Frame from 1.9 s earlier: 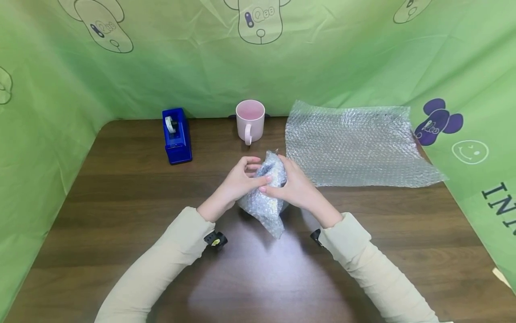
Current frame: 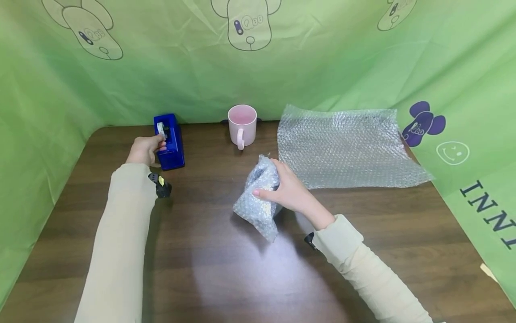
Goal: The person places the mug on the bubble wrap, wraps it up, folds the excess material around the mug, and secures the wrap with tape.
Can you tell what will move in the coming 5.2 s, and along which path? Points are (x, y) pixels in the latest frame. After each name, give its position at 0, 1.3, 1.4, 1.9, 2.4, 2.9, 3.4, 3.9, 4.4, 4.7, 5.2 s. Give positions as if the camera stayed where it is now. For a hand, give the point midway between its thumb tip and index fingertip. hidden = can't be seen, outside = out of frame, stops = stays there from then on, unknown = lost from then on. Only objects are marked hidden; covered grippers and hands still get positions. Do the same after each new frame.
left hand: (167, 135) (160, 130) (159, 130) (158, 131) (157, 135) (161, 135) (168, 148) (167, 151) (168, 154) (168, 159) (171, 161)

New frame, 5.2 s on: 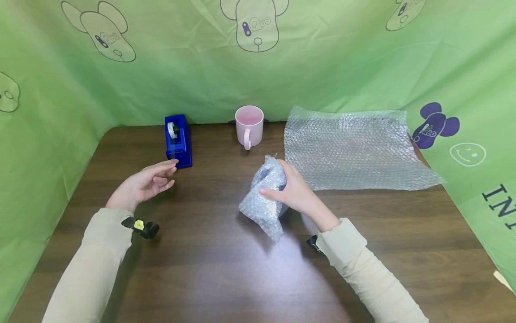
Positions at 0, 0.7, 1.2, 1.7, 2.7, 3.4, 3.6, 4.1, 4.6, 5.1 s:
strip of clear tape: hidden hidden hidden hidden (175, 156) (182, 156) (209, 153) (253, 168) (264, 170) (269, 172)
left hand: (179, 159) (180, 156) (182, 156) (179, 155) (176, 159) (189, 160) (214, 162) (252, 178) (263, 179) (267, 180)

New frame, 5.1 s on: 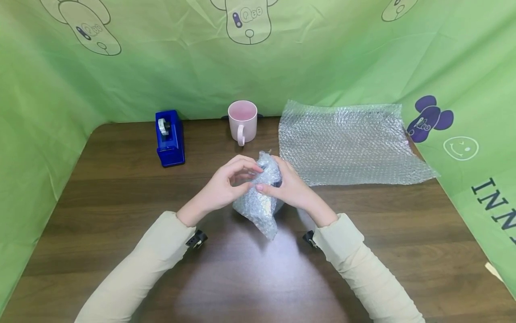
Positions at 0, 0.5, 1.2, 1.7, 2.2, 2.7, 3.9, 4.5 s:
right hand: (268, 170) (268, 170) (269, 170) (270, 171) (274, 171) (277, 170) (282, 166) (283, 166)

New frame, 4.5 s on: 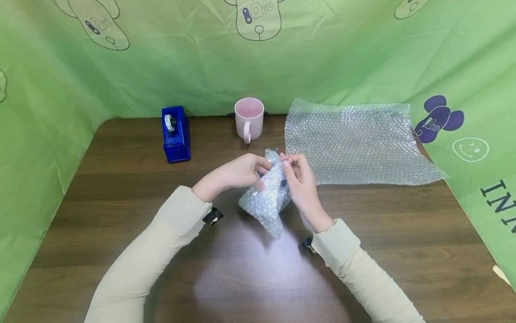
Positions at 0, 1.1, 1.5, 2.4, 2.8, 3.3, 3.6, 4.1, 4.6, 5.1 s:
left hand: (273, 177) (282, 173) (281, 174) (285, 171) (282, 172) (285, 171) (283, 171) (283, 169) (283, 169) (279, 166)

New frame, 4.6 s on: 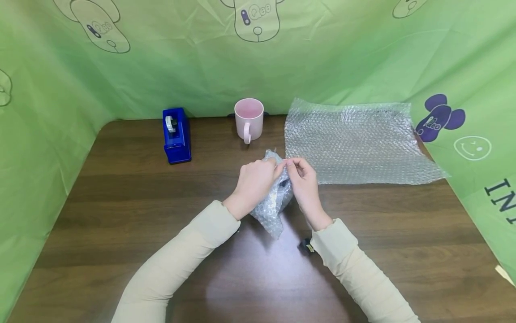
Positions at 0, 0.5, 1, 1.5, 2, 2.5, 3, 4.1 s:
bubble-wrapped mug: (269, 193) (270, 193) (269, 192) (268, 191) (269, 193) (252, 189) (220, 154) (211, 129)
left hand: (283, 169) (279, 166) (265, 171) (267, 170) (268, 172) (247, 171) (211, 141) (203, 118)
right hand: (292, 162) (292, 163) (294, 162) (302, 181) (287, 193) (266, 193) (236, 154) (226, 129)

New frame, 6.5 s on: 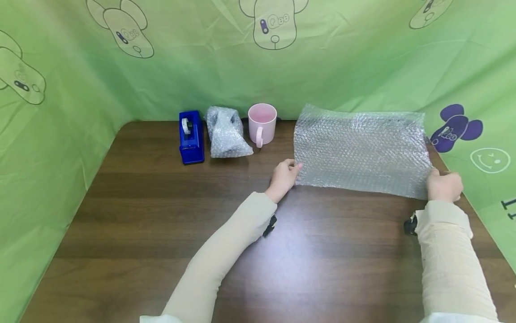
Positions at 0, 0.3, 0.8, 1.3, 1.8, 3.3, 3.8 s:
flat bubble wrap sheet: (363, 153) (363, 159) (352, 169) (338, 183) (330, 196) stops
left hand: (305, 162) (304, 165) (291, 175) (276, 194) (269, 211) (269, 122) (271, 131)
right hand: (446, 173) (438, 163) unknown

